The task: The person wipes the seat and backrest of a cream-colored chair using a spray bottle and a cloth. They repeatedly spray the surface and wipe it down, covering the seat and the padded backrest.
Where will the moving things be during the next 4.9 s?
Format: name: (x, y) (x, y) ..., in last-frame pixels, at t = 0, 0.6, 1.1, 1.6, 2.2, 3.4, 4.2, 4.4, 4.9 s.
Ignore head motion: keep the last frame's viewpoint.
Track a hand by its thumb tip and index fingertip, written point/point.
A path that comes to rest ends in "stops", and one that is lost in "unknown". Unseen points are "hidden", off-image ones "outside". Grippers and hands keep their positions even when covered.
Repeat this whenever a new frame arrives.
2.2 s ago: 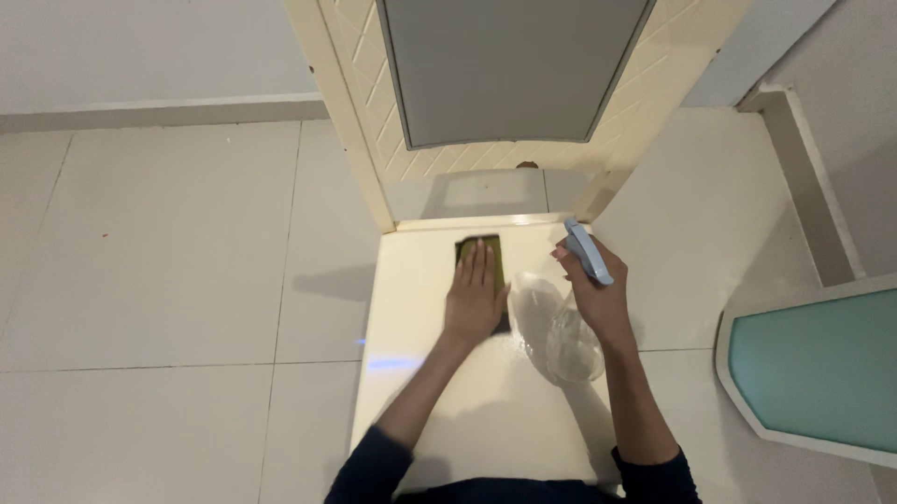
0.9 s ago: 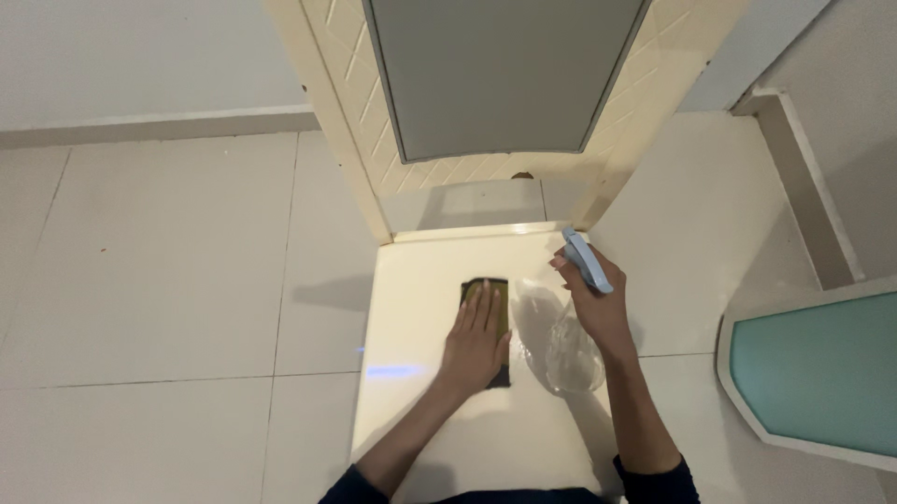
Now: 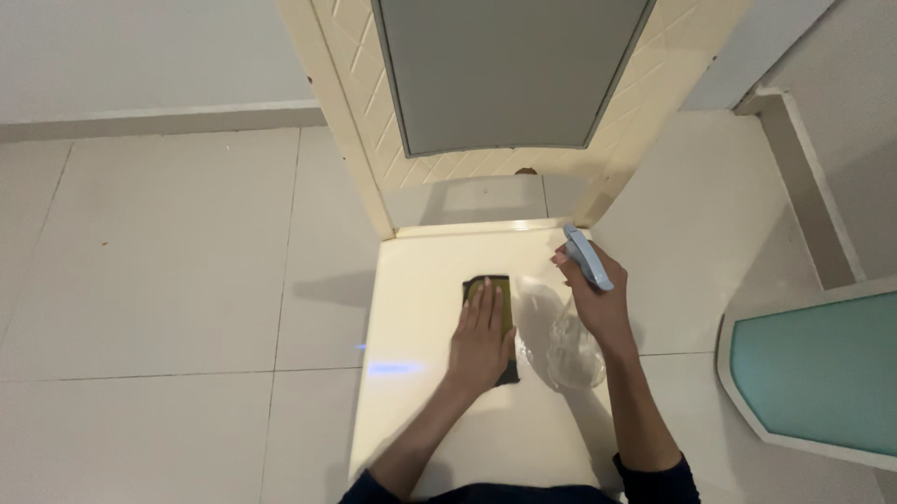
clear spray bottle with light blue nozzle: (576, 329) (572, 329) (512, 340) (479, 344) (425, 338) (426, 328) (459, 326) stops
olive green cloth with dark edging: (489, 326) (504, 287) (496, 289) (496, 289) (491, 279) (510, 269) (542, 256) (548, 276) (567, 296)
left hand: (514, 331)/(495, 290) (525, 291)/(509, 253) (525, 337)/(510, 258) (504, 314)/(489, 250) (448, 287)/(435, 243) (453, 274)/(439, 234) (492, 269)/(476, 231) stops
right hand: (563, 255)/(559, 251) (559, 256)/(558, 252) (509, 267)/(513, 257) (483, 311)/(504, 239) (479, 270)/(490, 238) (494, 265)/(508, 231) (522, 246)/(537, 215) (528, 271)/(543, 237) (545, 290)/(565, 254)

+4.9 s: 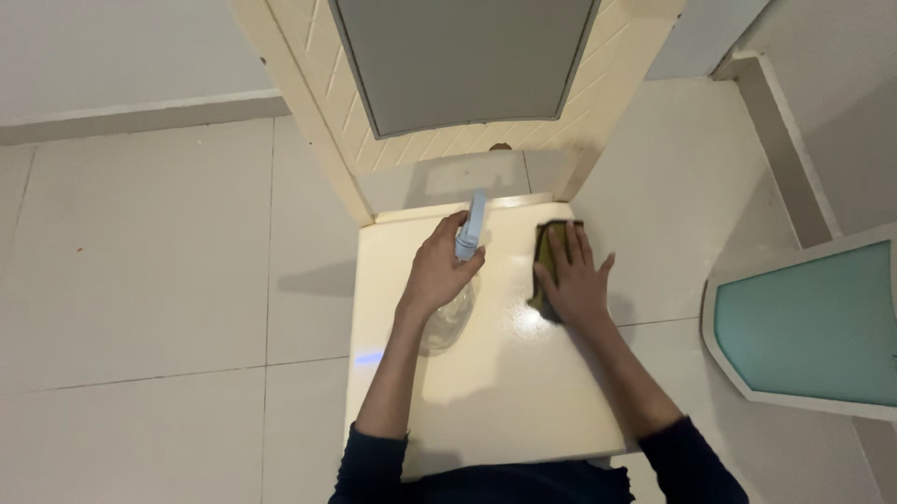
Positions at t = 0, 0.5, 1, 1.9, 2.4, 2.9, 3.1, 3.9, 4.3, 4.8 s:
clear spray bottle with light blue nozzle: (451, 309) (430, 305) (402, 318) (393, 316) (392, 319) (396, 318) (396, 319) (395, 306) stops
olive green cloth with dark edging: (558, 270) (544, 270) (486, 256) (462, 297) (439, 253) (461, 299) (447, 270) (540, 230) (475, 239) (432, 243)
left hand: (483, 250)/(464, 210) (452, 245)/(436, 208) (415, 255)/(397, 222) (401, 253)/(386, 224) (399, 251)/(383, 223) (406, 252)/(388, 221) (407, 252)/(388, 221) (409, 243)/(391, 212) (395, 241)/(378, 214) (401, 241)/(379, 212)
right hand: (537, 266)/(555, 229) (520, 269)/(538, 229) (468, 256)/(478, 220) (447, 303)/(453, 261) (423, 256)/(432, 218) (445, 303)/(452, 262) (432, 272)/(439, 233) (520, 220)/(538, 193) (460, 233)/(468, 202) (420, 243)/(429, 209)

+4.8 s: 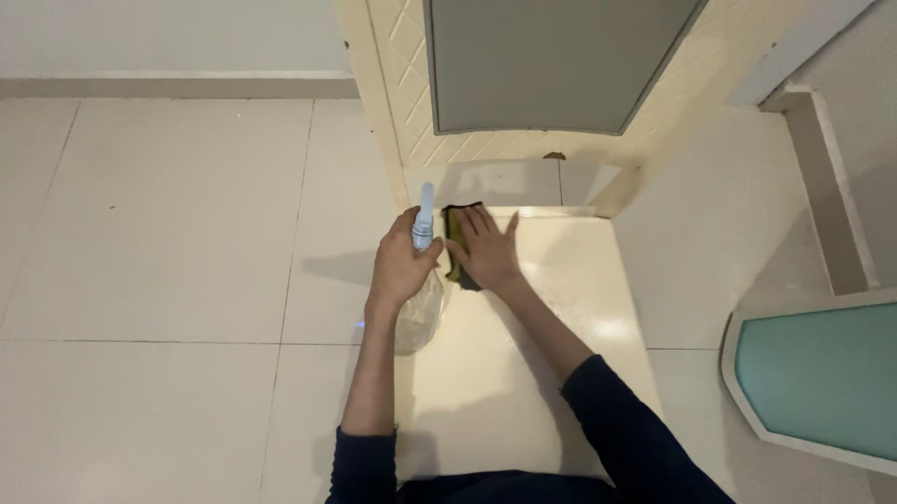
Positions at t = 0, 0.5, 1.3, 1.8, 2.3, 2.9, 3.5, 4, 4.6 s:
clear spray bottle with light blue nozzle: (419, 305) (419, 305) (421, 308) (423, 305) (422, 306) (421, 309) (423, 307) (430, 312) (454, 322)
olive green cloth with dark edging: (465, 246) (570, 242) (515, 248) (537, 247) (493, 283) (494, 250) (518, 315) (526, 256) (560, 270)
left hand: (439, 241)/(419, 210) (440, 242)/(422, 211) (442, 244)/(422, 211) (444, 244)/(423, 210) (444, 243)/(424, 208) (445, 246)/(425, 211) (445, 246)/(426, 212) (458, 253)/(441, 217) (491, 265)/(478, 225)
right hand: (450, 244)/(462, 212) (552, 231)/(571, 208) (495, 241)/(510, 209) (519, 239)/(534, 206) (473, 286)/(483, 246) (474, 246)/(488, 209) (499, 322)/(511, 280) (505, 255)/(524, 220) (541, 264)/(560, 231)

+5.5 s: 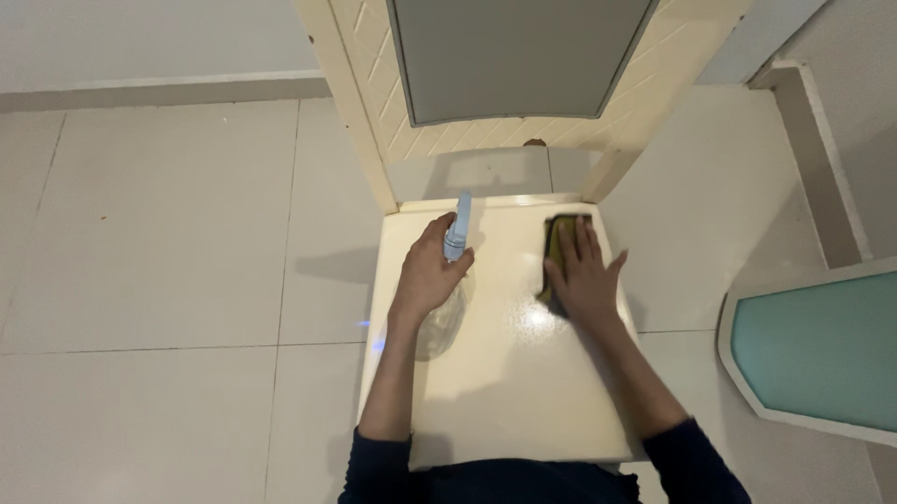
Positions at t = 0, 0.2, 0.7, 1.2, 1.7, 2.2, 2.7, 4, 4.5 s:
olive green cloth with dark edging: (565, 263) (565, 238) (542, 291) (514, 240) (509, 294) (500, 241) (504, 280) (499, 241) (508, 285)
right hand: (547, 261)/(564, 226) (546, 232)/(564, 199) (522, 292)/(538, 252) (493, 241)/(509, 204) (489, 301)/(502, 256) (484, 240)/(493, 207) (488, 283)/(498, 244) (480, 240)/(492, 205) (488, 289)/(498, 248)

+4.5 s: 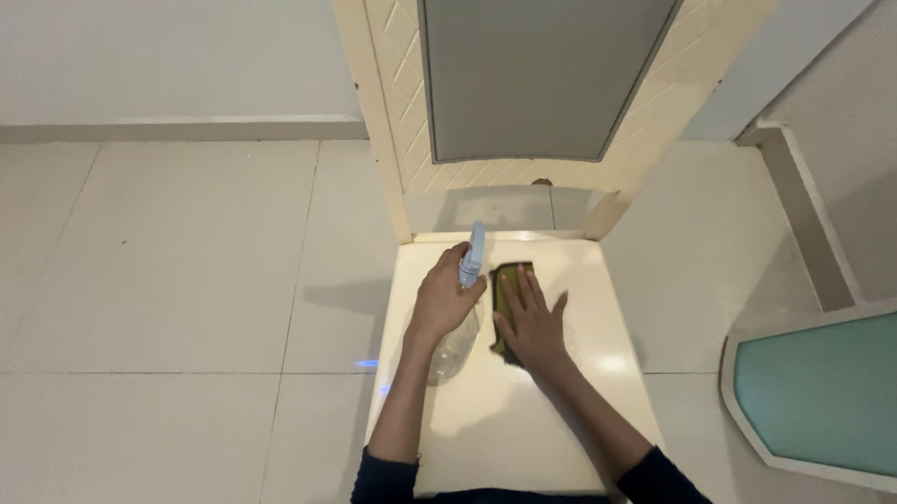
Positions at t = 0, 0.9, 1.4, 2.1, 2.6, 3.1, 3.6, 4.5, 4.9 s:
clear spray bottle with light blue nozzle: (455, 337) (457, 337) (479, 336) (601, 327) (593, 322) stops
olive green cloth with dark edging: (514, 312) (513, 316) (516, 281) (510, 272) (462, 269) (429, 282) (492, 296) (485, 300) (428, 270)
left hand: (482, 279)/(462, 242) (484, 279)/(464, 243) (507, 288)/(489, 250) (538, 270)/(519, 239) (491, 266)/(469, 240) (453, 277)/(440, 249) (511, 296)/(508, 263) (501, 297)/(506, 265) (447, 265)/(431, 238)
right hand: (496, 315)/(506, 277) (498, 322)/(506, 282) (509, 288)/(505, 253) (603, 258)/(595, 249) (594, 251)/(590, 241) stops

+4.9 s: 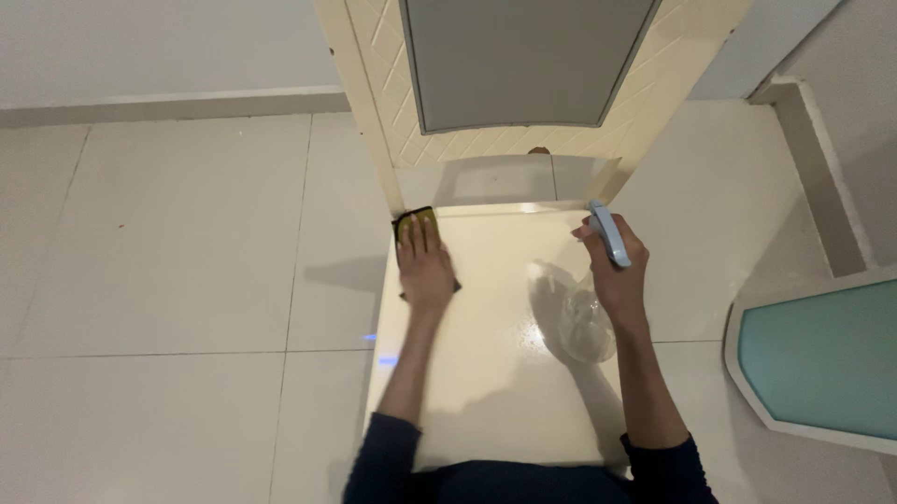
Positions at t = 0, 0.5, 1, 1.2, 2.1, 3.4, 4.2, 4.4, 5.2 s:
clear spray bottle with light blue nozzle: (590, 304) (591, 308) (592, 306) (592, 305) (587, 306) (588, 307) (589, 306) (590, 306) (639, 322)
olive green cloth with dark edging: (422, 252) (502, 300) (480, 243) (495, 248) (486, 261) (451, 302) (485, 293) (436, 281) (545, 247)
left hand: (441, 247)/(424, 219) (527, 303)/(520, 267) (514, 237)/(490, 205) (530, 246)/(505, 211) (507, 259)/(500, 226) (471, 301)/(466, 267) (505, 293)/(503, 258) (456, 280)/(447, 244) (570, 249)/(569, 216)
right hand: (588, 228)/(585, 224) (593, 233)/(590, 227) (591, 231)/(589, 225) (589, 229)/(588, 222) (581, 230)/(582, 226) (583, 232)/(581, 228) (588, 231)/(585, 230) (591, 234)/(584, 229) (663, 239)/(650, 238)

